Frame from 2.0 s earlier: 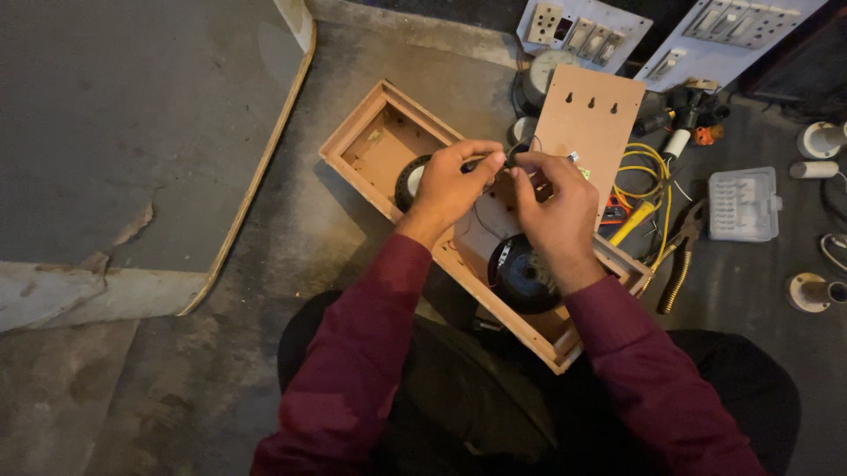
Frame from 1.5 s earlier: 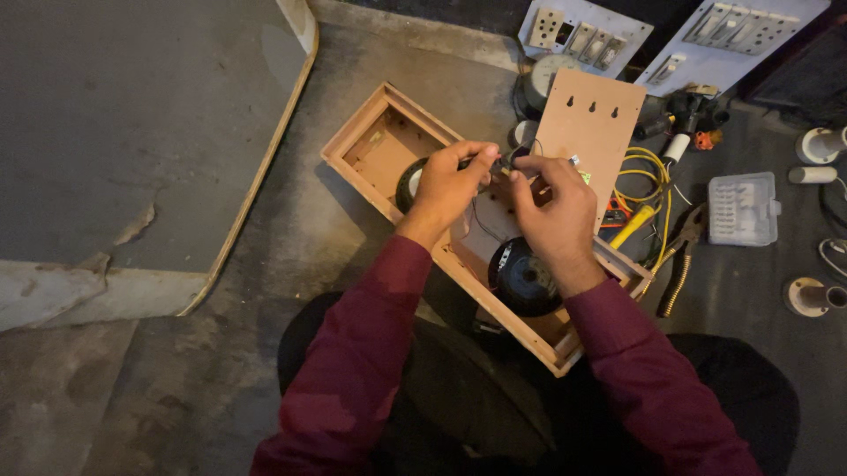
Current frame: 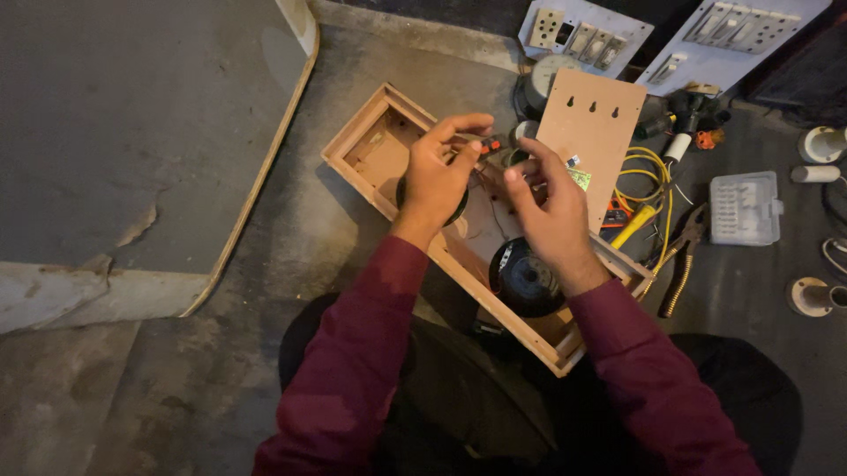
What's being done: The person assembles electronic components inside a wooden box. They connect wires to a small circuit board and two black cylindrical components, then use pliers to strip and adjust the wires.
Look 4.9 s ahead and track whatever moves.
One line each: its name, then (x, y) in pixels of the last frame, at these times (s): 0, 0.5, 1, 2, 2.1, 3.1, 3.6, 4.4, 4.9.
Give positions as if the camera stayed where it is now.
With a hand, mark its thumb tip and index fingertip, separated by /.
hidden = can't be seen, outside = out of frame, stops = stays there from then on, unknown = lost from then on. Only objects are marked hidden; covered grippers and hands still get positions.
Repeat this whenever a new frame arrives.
black terminal board with red clips: (482, 147) (459, 136) (438, 145) (422, 162) (429, 173) stops
left hand: (479, 147)/(487, 121) (472, 136)/(470, 111) (458, 149)/(450, 125) (397, 150)/(400, 125) (379, 130)/(377, 106) (535, 279)/(528, 245) (532, 308)/(535, 252) (516, 290)/(511, 280) (534, 282)/(521, 272)
right hand: (510, 175)/(522, 144) (518, 166)/(523, 152) (526, 162)/(532, 152) (538, 156)/(543, 152) (545, 154)/(547, 151) (632, 220)/(623, 223) (621, 220)/(618, 220) (622, 220)/(625, 219) (612, 226)/(602, 230)

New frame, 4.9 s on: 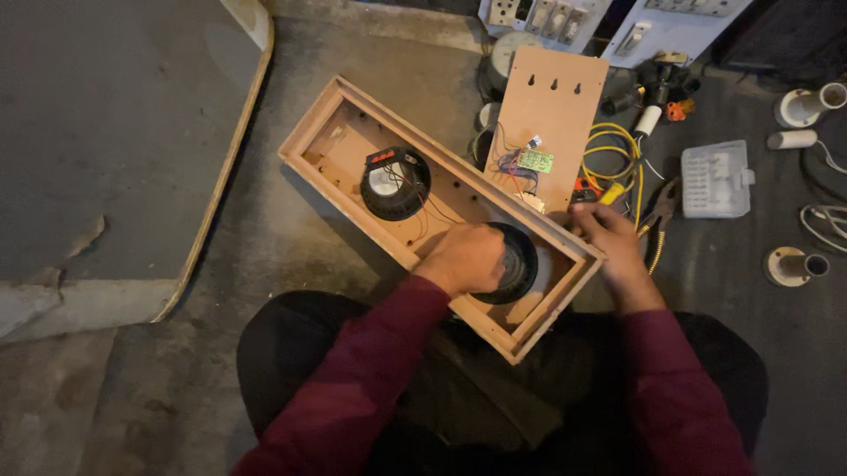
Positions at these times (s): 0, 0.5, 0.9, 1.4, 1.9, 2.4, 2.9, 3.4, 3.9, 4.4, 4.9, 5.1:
wooden speaker box: (439, 217) (441, 217) (439, 223) (433, 224) (438, 220) (437, 217) (436, 219) (436, 222) (436, 226) (444, 229) (469, 275) (496, 322)
left hand: (501, 268)/(489, 258) (498, 268)/(488, 260) (493, 265)/(494, 264) (483, 273)/(485, 263) (483, 272)/(483, 266) (483, 277)/(482, 266) (483, 280)/(480, 268) (483, 280)/(479, 268) (498, 276)/(486, 265) (525, 371)/(512, 325) (593, 325)/(561, 313) (662, 261)/(605, 254)
right hand: (579, 208)/(571, 212) (605, 203)/(570, 211) (619, 228)/(577, 223) (566, 255)/(574, 235) (576, 254)/(577, 235) (572, 251)/(574, 235) (574, 249)/(573, 233) (575, 248)/(574, 234) (573, 249)/(574, 234) (588, 242)/(583, 223) (616, 281)/(613, 253) (661, 331)/(678, 242)

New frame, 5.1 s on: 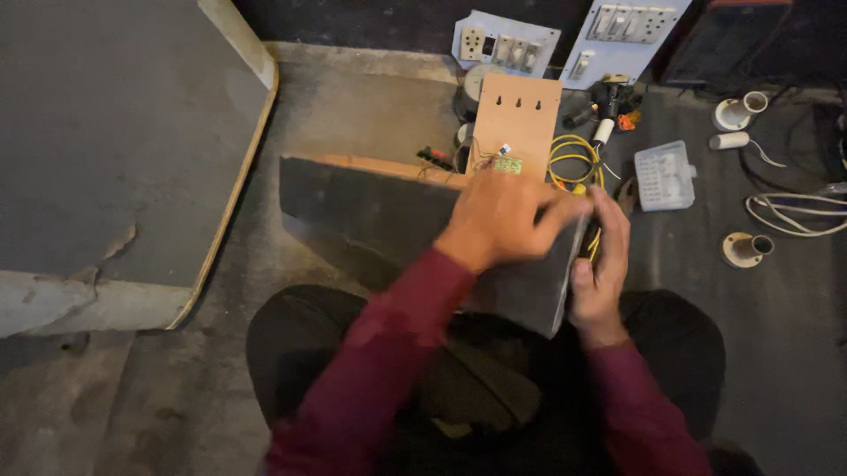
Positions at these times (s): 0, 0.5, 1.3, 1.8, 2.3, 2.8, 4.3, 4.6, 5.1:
wooden speaker box: (434, 233) (460, 156) (460, 155) (454, 192) (454, 189) (446, 206) (452, 213) (450, 209) (450, 224)
left hand: (581, 210)/(544, 216) (548, 118)/(542, 89) (473, 154)/(457, 127) (464, 156)/(446, 171) (475, 224)/(463, 227) (474, 208)/(480, 191) (494, 216)/(503, 193) (475, 214)/(476, 191) (473, 216)/(476, 204)
right hand: (582, 262)/(596, 198) (545, 208)/(601, 163) (619, 189)/(618, 157) (605, 242)/(615, 194) (654, 191)/(639, 163) (609, 206)/(607, 180) (589, 216)/(585, 206) (522, 224)/(516, 209) (511, 234)/(520, 222)

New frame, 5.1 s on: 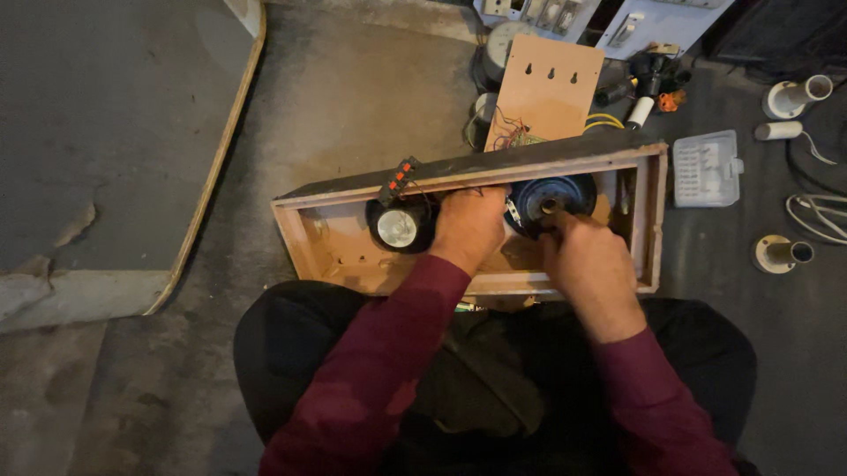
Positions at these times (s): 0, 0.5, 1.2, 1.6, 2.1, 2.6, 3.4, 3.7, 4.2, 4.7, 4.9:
wooden speaker box: (474, 222) (475, 221) (485, 226) (491, 224) (496, 236) (483, 218) (479, 239) stops
black terminal board with red clips: (398, 178) (398, 178) (398, 178) (398, 178) (398, 178) (398, 178) (398, 178) (393, 169) (397, 191) (409, 203) (414, 208)
left hand: (497, 209)/(501, 195) (497, 220)/(500, 198) (425, 248)/(381, 214) (419, 237)/(390, 214) (416, 239)/(394, 212) (420, 233)/(387, 200) (369, 180)/(361, 164) (401, 182)/(399, 159) (402, 199)/(408, 178) (420, 212)/(427, 181) (424, 216)/(434, 193)
right hand: (545, 237)/(555, 223) (535, 220)/(548, 218) (535, 214)/(546, 211) (442, 239)/(454, 233) (426, 247)/(433, 241) (479, 224)/(487, 216) (575, 218)/(573, 207) (530, 214)/(532, 202) (473, 199)/(487, 187) (474, 201)/(483, 198) (469, 209)/(478, 201)

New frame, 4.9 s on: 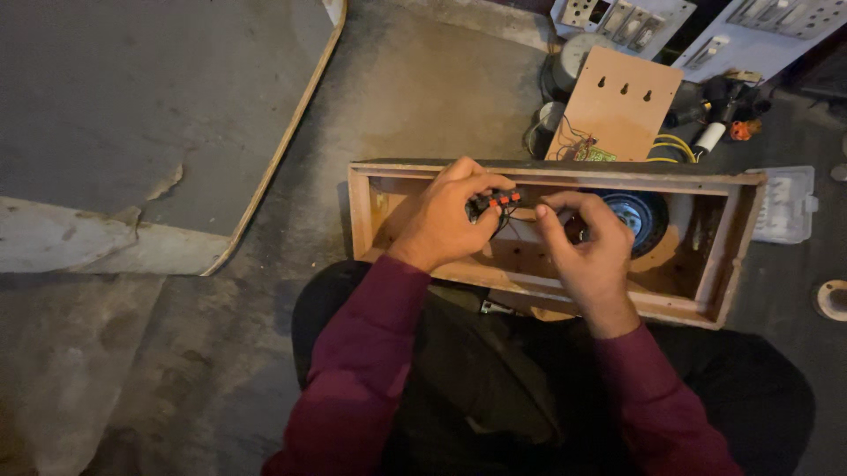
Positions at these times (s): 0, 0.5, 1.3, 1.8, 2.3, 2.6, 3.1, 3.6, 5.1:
black terminal board with red clips: (496, 200) (504, 204) (506, 195) (508, 195) (513, 198) (513, 198) (515, 199) (525, 197) (577, 226)
left hand: (495, 209)/(509, 188) (497, 211)/(510, 190) (512, 201)/(514, 183) (514, 201)/(517, 184) (515, 206)/(518, 186) (517, 209)/(520, 189) (518, 209)/(522, 188) (526, 204)/(529, 178) (581, 238)/(584, 219)
right hand: (543, 208)/(553, 201) (545, 206)/(553, 205) (544, 206)/(553, 203) (544, 210)/(546, 207) (545, 208)/(549, 211) (542, 210)/(543, 213) (546, 207)/(549, 213) (542, 206)/(541, 209) (637, 230)/(642, 223)

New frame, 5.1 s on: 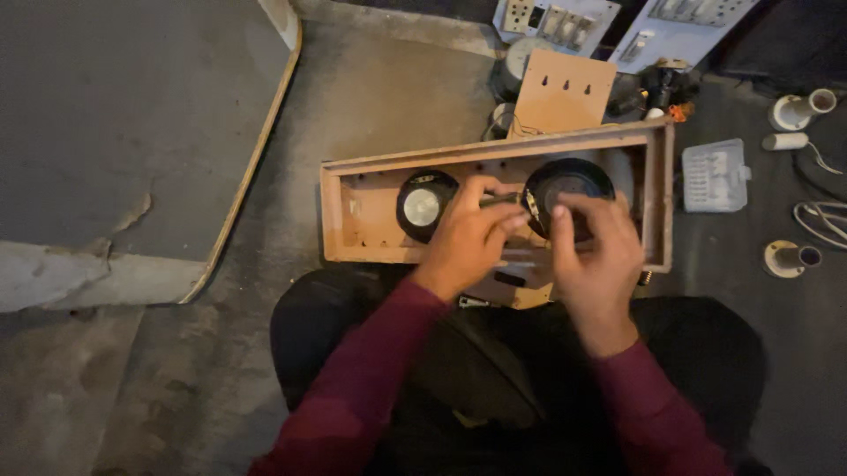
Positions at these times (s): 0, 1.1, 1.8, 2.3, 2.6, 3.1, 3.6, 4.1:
wooden speaker box: (500, 205) (433, 202) (422, 192) (409, 200) stops
pliers with striped handles: hidden (704, 237) (652, 199) (658, 167) (673, 137) (575, 211) (481, 247) (449, 229)
left hand: (519, 219)/(521, 202) (488, 184)/(488, 181) (494, 200)/(491, 199) (468, 206)/(472, 190) (436, 182)/(436, 171) (419, 175)/(416, 165) (419, 181)/(416, 168) (416, 186)/(416, 164)
right hand: (561, 204)/(564, 197) (564, 181)/(571, 126) (628, 214)/(683, 213) (646, 177)/(647, 177) (658, 182)/(644, 132) (580, 275)/(584, 261) (490, 271)/(483, 271) (436, 246)/(457, 253)

